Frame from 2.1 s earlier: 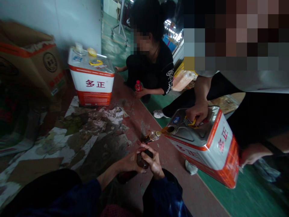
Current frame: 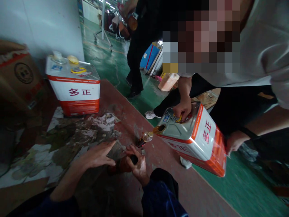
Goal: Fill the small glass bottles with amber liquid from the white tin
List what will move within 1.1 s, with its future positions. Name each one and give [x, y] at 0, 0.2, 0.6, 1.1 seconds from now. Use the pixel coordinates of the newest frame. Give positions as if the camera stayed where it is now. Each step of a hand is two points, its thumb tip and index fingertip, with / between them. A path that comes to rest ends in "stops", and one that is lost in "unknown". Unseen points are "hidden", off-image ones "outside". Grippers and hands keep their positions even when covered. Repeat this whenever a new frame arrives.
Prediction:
right hand: [126, 159]/[128, 146] [123, 162]/[122, 151] [126, 152]/[127, 144] [124, 153]/[127, 145]

